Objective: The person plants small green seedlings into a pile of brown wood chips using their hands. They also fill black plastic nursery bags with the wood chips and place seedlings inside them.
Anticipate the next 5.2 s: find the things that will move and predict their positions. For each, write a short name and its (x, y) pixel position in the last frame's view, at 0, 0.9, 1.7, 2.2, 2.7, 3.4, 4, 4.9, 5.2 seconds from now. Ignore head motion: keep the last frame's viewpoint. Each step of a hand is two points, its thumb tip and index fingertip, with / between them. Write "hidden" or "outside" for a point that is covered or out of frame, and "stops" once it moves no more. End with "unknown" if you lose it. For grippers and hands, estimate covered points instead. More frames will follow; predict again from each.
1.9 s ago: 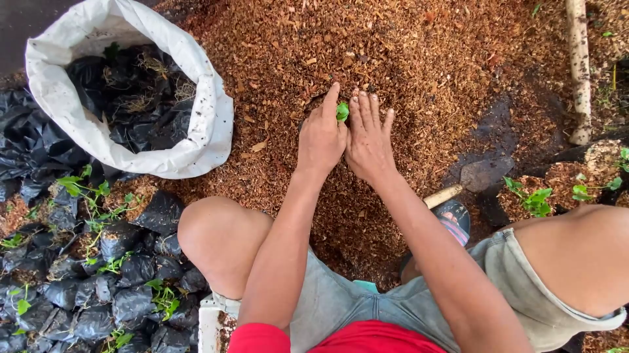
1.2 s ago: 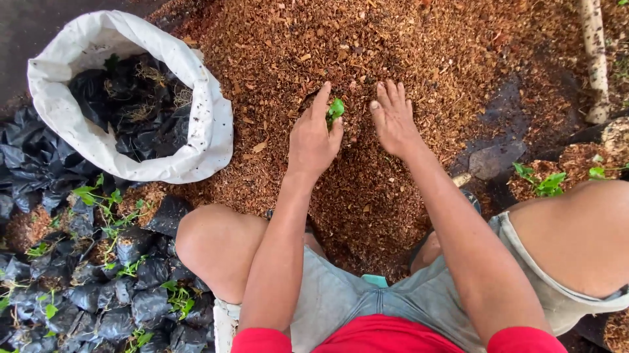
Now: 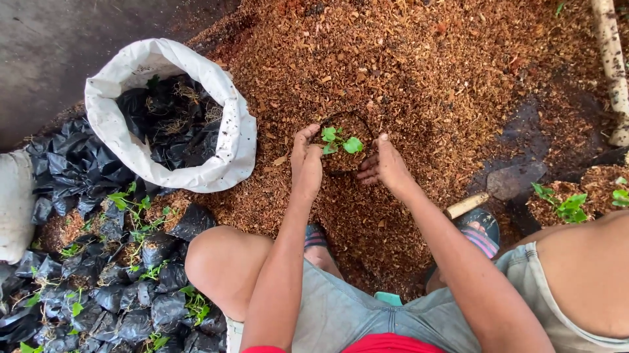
left hand: (319, 149)/(318, 127) (350, 138)/(342, 137) (346, 141)/(339, 137) (347, 144)/(340, 142) (327, 164)/(306, 136) (325, 149)/(321, 127) (344, 148)/(338, 140) (338, 143)/(332, 141) (343, 142)/(336, 139)
right hand: (385, 132)/(373, 142) (383, 176)/(385, 167) (345, 174)/(348, 145) (356, 152)/(359, 122) (395, 123)/(382, 117) (383, 135)/(366, 145) (380, 145)/(370, 150) (385, 181)/(385, 175) (376, 149)/(371, 138)

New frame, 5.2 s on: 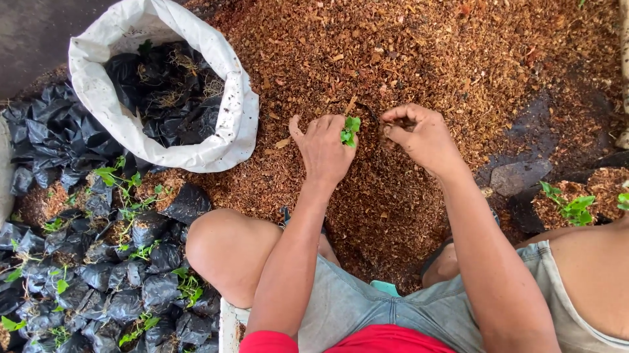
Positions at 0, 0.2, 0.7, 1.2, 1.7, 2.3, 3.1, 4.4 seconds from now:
left hand: (353, 126)/(346, 123) (355, 127)/(346, 121) (353, 128)/(348, 119) (343, 137)/(339, 96) (327, 144)/(331, 108) (323, 143)/(334, 121) (337, 159)/(343, 147) (347, 155)/(349, 153)
right hand: (391, 136)/(386, 124) (379, 121)/(368, 109) (364, 134)/(362, 105) (355, 131)/(349, 100) (370, 144)/(371, 109) (391, 140)/(387, 123) (385, 155)/(378, 151) (362, 149)/(368, 126)

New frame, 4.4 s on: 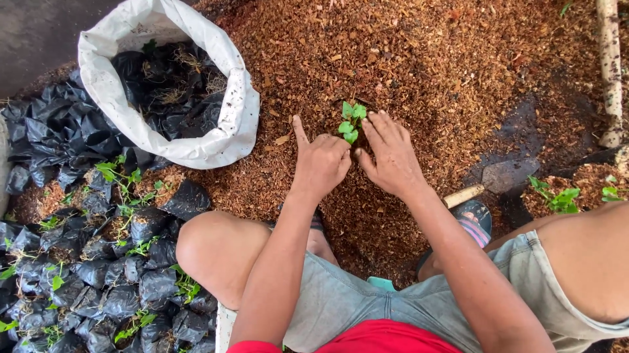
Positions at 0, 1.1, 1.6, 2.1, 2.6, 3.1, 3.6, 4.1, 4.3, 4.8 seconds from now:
left hand: (344, 152)/(346, 149) (336, 136)/(347, 96) (341, 150)/(343, 111) (341, 141)/(338, 101) (348, 149)/(333, 98) (338, 148)/(322, 95) (349, 142)/(343, 88) (343, 145)/(350, 101) (341, 151)/(343, 109) (347, 157)/(341, 118)
right hand: (358, 145)/(363, 123) (354, 171)/(362, 137) (334, 172)/(336, 142) (381, 168)/(388, 147) (397, 157)/(393, 147) (369, 105)/(356, 83) (354, 123)/(341, 118) (366, 163)/(370, 133) (348, 183)/(350, 151) (358, 162)/(362, 130)

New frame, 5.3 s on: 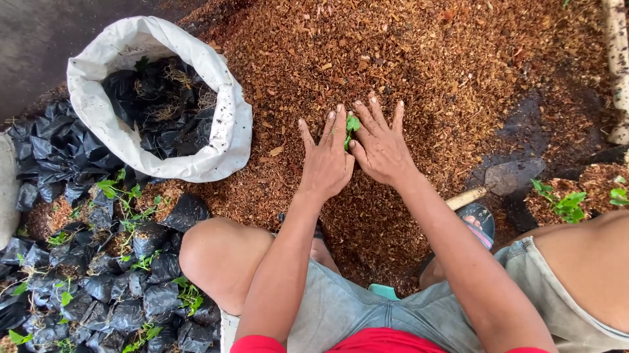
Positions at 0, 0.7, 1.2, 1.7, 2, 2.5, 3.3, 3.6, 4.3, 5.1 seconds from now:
left hand: (345, 150)/(339, 105) (344, 153)/(343, 107) (342, 168)/(336, 123) (350, 174)/(344, 132) (345, 168)/(335, 126) (346, 169)/(342, 128) (344, 164)/(339, 126) (346, 162)/(340, 123) (347, 163)/(342, 120) (348, 165)/(346, 120)
right hand: (353, 141)/(351, 110) (356, 148)/(354, 113) (356, 187)/(351, 155) (344, 192)/(339, 165) (345, 188)/(342, 163) (349, 185)/(344, 162) (355, 169)/(358, 139) (355, 161)/(359, 129) (348, 162)/(354, 126) (350, 163)/(355, 126)

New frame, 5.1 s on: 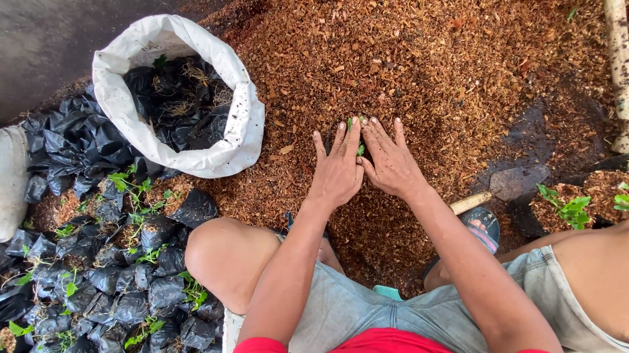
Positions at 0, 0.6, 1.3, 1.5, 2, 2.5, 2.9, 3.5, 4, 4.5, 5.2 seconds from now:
black nursery bag with green seedling: (358, 143) (358, 142) (359, 137) (356, 136) (358, 134) (358, 134) (360, 135) (357, 140) (365, 137) (357, 133) (594, 69)
left hand: (356, 161)/(355, 117) (354, 165)/(354, 121) (358, 179)/(359, 135) (360, 182)/(362, 137) (365, 185)/(369, 142) (358, 180)/(362, 138) (350, 164)/(351, 125) (350, 153)/(343, 115) (352, 149)/(359, 113) (338, 144)/(317, 103) (402, 123)/(397, 77)
right hand: (357, 160)/(363, 124) (363, 159)/(369, 125) (365, 162)/(370, 133) (368, 161)/(370, 132) (365, 169)/(364, 140) (366, 166)/(367, 140) (365, 162)/(370, 134) (365, 153)/(373, 125) (379, 145)/(390, 117) (381, 147)/(383, 146) (611, 110)/(590, 106)

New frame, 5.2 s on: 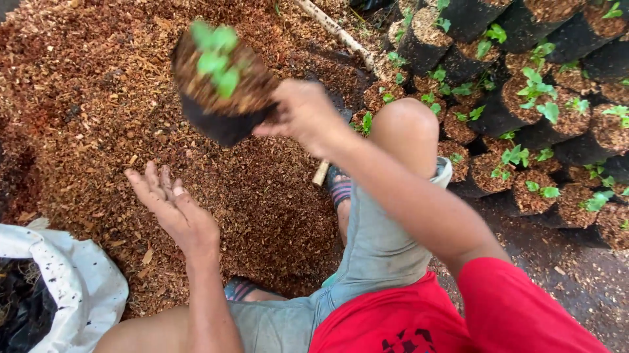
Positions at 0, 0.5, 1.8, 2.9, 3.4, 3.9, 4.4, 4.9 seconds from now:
black nursery bag with green seedling: (224, 84) (495, 19) (465, 82) (471, 61) (479, 69) (469, 65) stops
left hand: (176, 193)/(130, 173) (201, 176)/(174, 149) (225, 173)/(225, 165) (230, 172)/(226, 165) (230, 178)/(222, 166) (236, 177)/(233, 170) stops
right hand: (262, 94)/(255, 98) (503, 56)/(502, 58) (474, 109)/(469, 112) (421, 79)/(428, 78) (446, 78)/(439, 90) (490, 125)/(498, 127) (487, 116)/(522, 114) (541, 145)/(561, 144)

